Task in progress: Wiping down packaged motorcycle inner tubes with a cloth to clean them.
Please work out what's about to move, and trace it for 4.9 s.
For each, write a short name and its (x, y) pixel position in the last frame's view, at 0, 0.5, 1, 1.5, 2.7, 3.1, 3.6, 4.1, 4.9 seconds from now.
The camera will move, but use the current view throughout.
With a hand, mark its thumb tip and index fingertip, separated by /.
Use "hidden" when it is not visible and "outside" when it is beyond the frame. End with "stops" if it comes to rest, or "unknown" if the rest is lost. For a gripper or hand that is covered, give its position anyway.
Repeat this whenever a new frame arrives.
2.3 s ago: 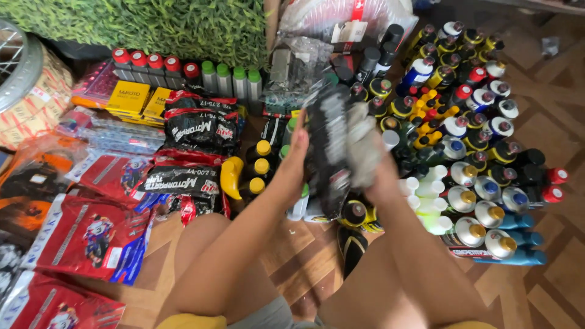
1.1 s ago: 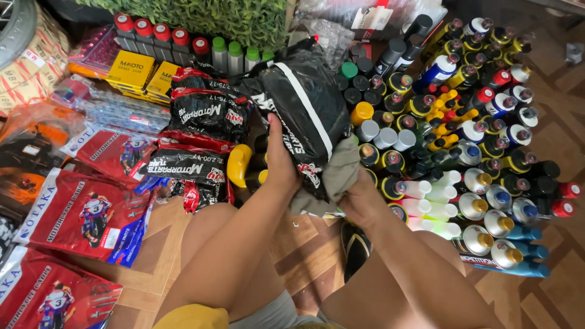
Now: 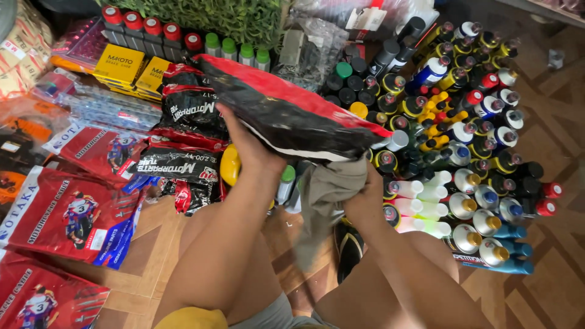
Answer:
black and red inner tube packet, size 3.00-17: (292, 114) (308, 150) (331, 207) (282, 175) (302, 200) (312, 172) (323, 197) (298, 176) (334, 182)
grey wiping cloth: (327, 196) (415, 165) (374, 190) (374, 183) (352, 174) (399, 157) (349, 182) (370, 175) (387, 167)
left hand: (219, 107)/(255, 85) (245, 114)/(287, 103) (338, 156)/(337, 152) (271, 118)/(309, 122) (310, 136)/(330, 143) (274, 119)/(314, 120) (303, 135)/(329, 146) (286, 123)/(308, 127) (300, 144)/(319, 150)
right hand: (332, 180)/(340, 163) (383, 156)/(382, 132) (380, 131)/(356, 129) (394, 160)/(392, 141) (356, 161)/(339, 151) (398, 172)/(401, 143) (345, 198)/(362, 169) (383, 170)/(369, 164) (384, 138)/(381, 136)

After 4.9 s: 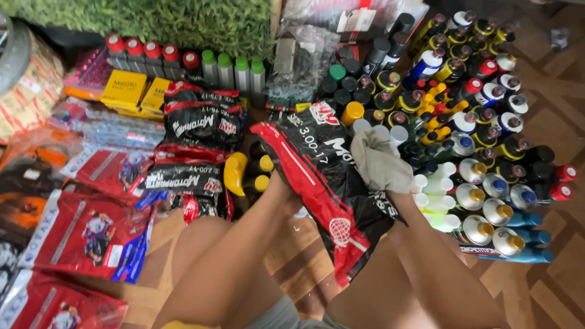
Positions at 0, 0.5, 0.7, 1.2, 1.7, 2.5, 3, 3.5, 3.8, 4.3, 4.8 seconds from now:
black and red inner tube packet, size 3.00-17: (329, 183) (310, 169) (315, 179) (319, 171) (323, 171) (268, 142) (318, 187) (277, 144) (253, 130) (329, 205) (269, 154)
grey wiping cloth: (380, 163) (408, 128) (373, 143) (369, 151) (374, 134) (347, 170) (412, 153) (333, 203) (354, 210) (368, 165) (301, 246)
left hand: (292, 149)/(312, 153) (298, 156)/(290, 136) (323, 180)/(302, 142) (323, 192)/(313, 143) (315, 197)/(311, 147) (249, 142)/(259, 126) (301, 172)/(318, 152) (257, 137)/(276, 123) (233, 124)/(239, 117) (350, 192)/(335, 162) (227, 135)/(248, 129)
right hand: (374, 135)/(371, 133) (391, 138)/(414, 121) (378, 159)/(392, 133) (374, 151)/(382, 131) (381, 149)/(382, 125) (354, 190)/(353, 161) (406, 157)/(435, 144) (341, 227)/(335, 194) (361, 233)/(349, 202) (363, 186)/(363, 160) (318, 251)/(291, 236)

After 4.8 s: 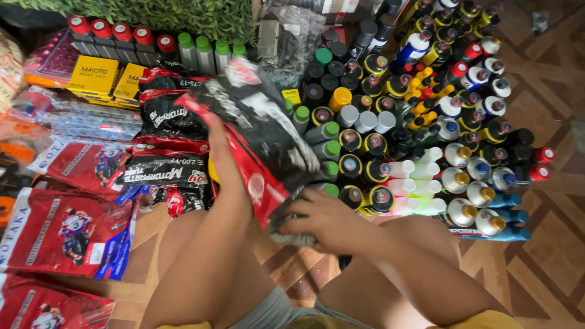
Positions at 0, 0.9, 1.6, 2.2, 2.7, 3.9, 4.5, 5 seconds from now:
black and red inner tube packet, size 3.00-17: (258, 142) (341, 143) (305, 162) (275, 131) (154, 141) (159, 156) stops
grey wiping cloth: (294, 236) (384, 142) (386, 133) (324, 190) (349, 167) (368, 161) (411, 187) (424, 192)
left hand: (212, 122)/(234, 115) (266, 121)/(286, 123) (283, 135)/(307, 134) (284, 122)/(260, 79) (187, 159)/(196, 129) (259, 127)/(259, 119) (278, 156)/(276, 122) (271, 143)/(269, 121)
right hand: (311, 239)/(284, 226) (362, 160)/(377, 142) (378, 142)/(394, 125) (332, 208)/(325, 186) (346, 177)/(347, 155) (370, 180)/(371, 146) (419, 198)/(422, 174) (436, 194)/(438, 179)

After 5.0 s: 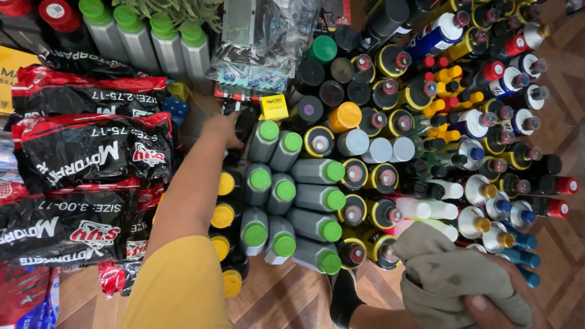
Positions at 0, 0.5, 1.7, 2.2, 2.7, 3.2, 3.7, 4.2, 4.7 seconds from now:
black and red inner tube packet, size 2.75-17: (240, 123) (204, 106) outside outside outside (398, 252) outside (297, 306) outside
grey wiping cloth: (452, 276) (437, 237) (395, 278) (392, 281) (388, 306) (413, 263) (406, 303) (479, 213) (491, 216)
left hand: (240, 147)/(237, 114) (200, 88)/(192, 68) (268, 260)/(256, 222) (269, 269)/(257, 254) (130, 174)/(153, 169) (227, 196)/(225, 198) (228, 180)/(281, 180) (271, 218)/(302, 218) (275, 273)/(294, 249)
right hand: (473, 291)/(472, 256) (483, 235)/(463, 205) (439, 248)/(427, 192) (422, 255)/(434, 194) (424, 285)/(433, 209) (470, 235)/(460, 191) (451, 273)/(415, 214) (497, 214)/(491, 173) (513, 216)/(512, 175)

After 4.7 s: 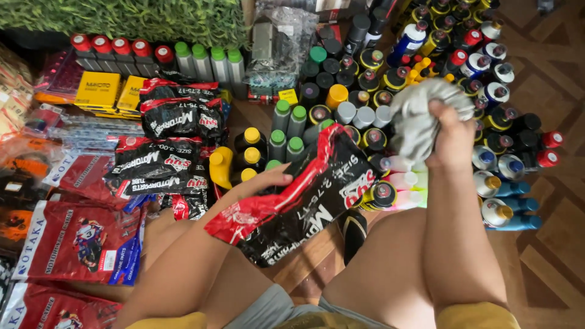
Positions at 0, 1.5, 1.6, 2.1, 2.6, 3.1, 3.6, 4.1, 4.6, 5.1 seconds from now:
black and red inner tube packet, size 2.75-17: (297, 199) (287, 142) (308, 158) (258, 121) (298, 152) (257, 121) (320, 165) (302, 168) (302, 176) (231, 124)
grey wiping cloth: (425, 119) (363, 141) (383, 116) (284, 205) (348, 130) (329, 171) (338, 158) (347, 145) (348, 123) (301, 192)
left hand: (290, 172)/(304, 169) (265, 122)/(282, 128) (287, 132)/(306, 141) (287, 142)/(307, 143) (282, 135)/(310, 132) (236, 104)/(254, 103) (283, 142)/(292, 127) (273, 128)/(296, 133) (287, 140)/(287, 125) (188, 106)/(211, 99)
right hand: (432, 110)/(432, 91) (375, 150)/(381, 131) (388, 125)/(394, 108) (306, 225)/(293, 212) (340, 148)/(345, 128) (335, 175)/(333, 159) (333, 146)/(340, 124) (320, 157)/(331, 129) (330, 158)/(333, 131) (311, 214)/(293, 194)

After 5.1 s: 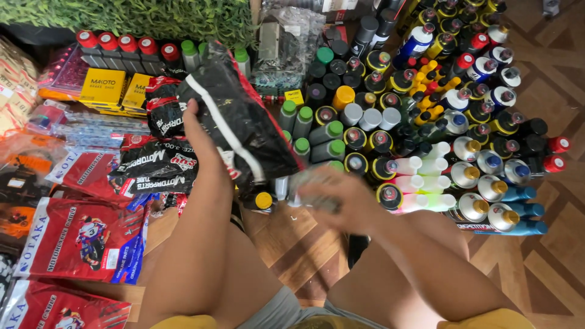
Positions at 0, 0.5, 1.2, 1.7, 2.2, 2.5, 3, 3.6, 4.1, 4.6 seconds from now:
black and red inner tube packet, size 2.75-17: (239, 121) (304, 171) (312, 162) (303, 167) (297, 177) (271, 144) (269, 128) (277, 138) (274, 142) (333, 196)
grey wiping cloth: (311, 189) (331, 134) (342, 157) (340, 176) (321, 144) (311, 177) (285, 206) (334, 212) (340, 140) (348, 117)
left hand: (197, 102)/(220, 95) (308, 143)/(292, 118) (276, 122)/(278, 111) (296, 128)/(299, 116) (307, 147)/(282, 107) (270, 114)/(231, 87) (239, 99)/(226, 101) (231, 101)/(264, 90) (243, 108)/(258, 99) (335, 166)/(340, 140)
right hand: (320, 211)/(303, 191) (326, 171)/(318, 138) (312, 178)/(345, 126) (333, 162)/(336, 134) (317, 169)/(313, 144) (313, 198)/(303, 176) (303, 229)/(283, 209) (322, 170)/(312, 157) (354, 157)/(364, 126) (365, 115)/(357, 110)

